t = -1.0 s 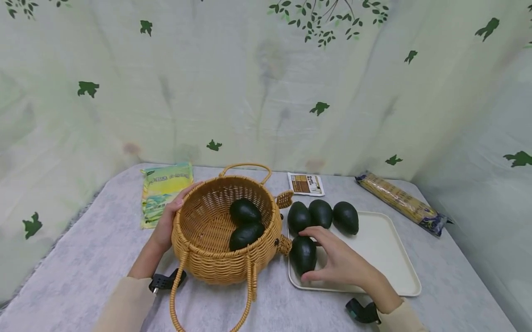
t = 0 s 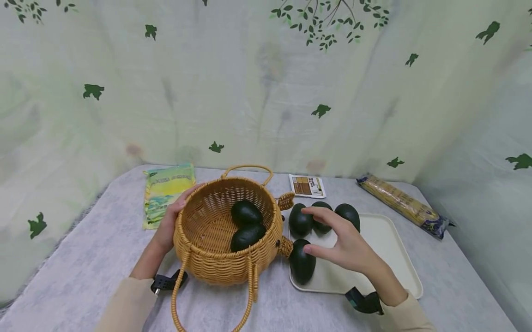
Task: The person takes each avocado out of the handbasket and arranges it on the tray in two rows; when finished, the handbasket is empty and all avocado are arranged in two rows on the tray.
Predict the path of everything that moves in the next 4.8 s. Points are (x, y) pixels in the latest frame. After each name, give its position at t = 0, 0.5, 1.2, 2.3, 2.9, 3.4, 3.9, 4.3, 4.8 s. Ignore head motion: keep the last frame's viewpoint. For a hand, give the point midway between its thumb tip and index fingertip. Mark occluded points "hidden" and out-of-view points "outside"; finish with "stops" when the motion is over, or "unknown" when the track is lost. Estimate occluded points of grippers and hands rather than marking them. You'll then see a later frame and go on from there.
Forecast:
right hand: (295, 229) (288, 219) (275, 219) (231, 204) (213, 204) (213, 213) (209, 207) stops

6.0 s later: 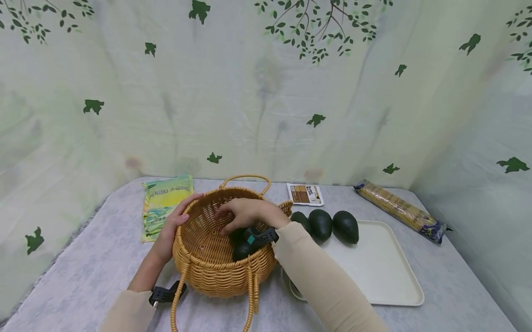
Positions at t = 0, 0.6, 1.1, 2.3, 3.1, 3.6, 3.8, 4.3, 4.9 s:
dark green avocado: (241, 231) (233, 236) (227, 237) (222, 245) (215, 232) (217, 227) (219, 224) (222, 219) (226, 218)
right hand: (210, 225) (213, 228) (214, 233) (212, 246) (203, 228) (207, 220) (209, 216) (211, 207) (215, 205)

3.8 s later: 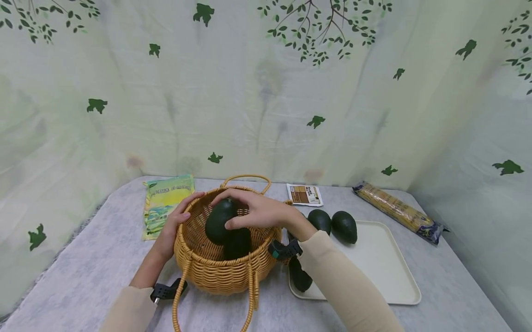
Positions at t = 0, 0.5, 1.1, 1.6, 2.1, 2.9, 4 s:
dark green avocado: (221, 221) (225, 216) (228, 215) (231, 219) (236, 216) (239, 220) (259, 225)
right hand: (211, 214) (213, 205) (216, 203) (218, 206) (224, 199) (229, 215) (250, 221)

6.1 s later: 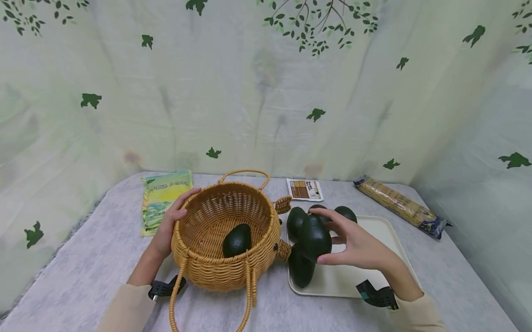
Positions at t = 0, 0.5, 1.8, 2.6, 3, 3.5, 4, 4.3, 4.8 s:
dark green avocado: (314, 239) (327, 245) (330, 264) stops
right hand: (306, 233) (316, 238) (319, 254) (320, 259) (316, 257) (322, 254) (321, 241) (316, 230) (292, 212)

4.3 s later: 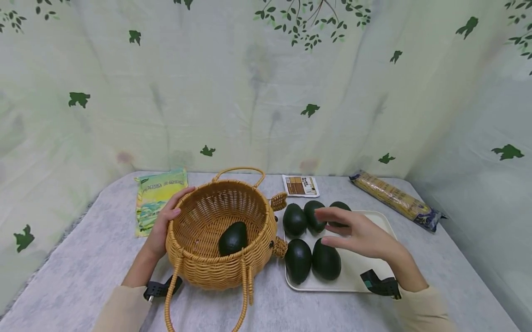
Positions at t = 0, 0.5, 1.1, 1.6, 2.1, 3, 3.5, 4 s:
right hand: (312, 226) (287, 210) (250, 202) (233, 200) (215, 205) (199, 211) (201, 221) (204, 230)

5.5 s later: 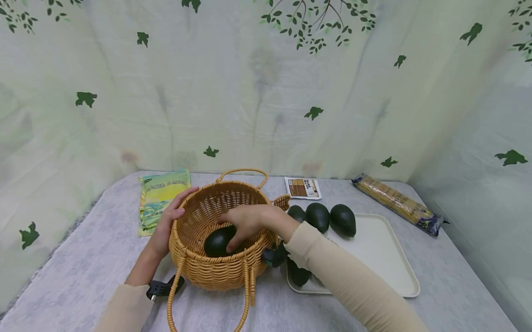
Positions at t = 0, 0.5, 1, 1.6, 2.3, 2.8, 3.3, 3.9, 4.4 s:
dark green avocado: (222, 242) (223, 242) (222, 246) (221, 248) (223, 248) (222, 247) (216, 241) (218, 229) (221, 219)
right hand: (214, 235) (212, 245) (210, 239) (208, 249) (212, 256) (211, 253) (203, 241) (201, 218) (198, 205)

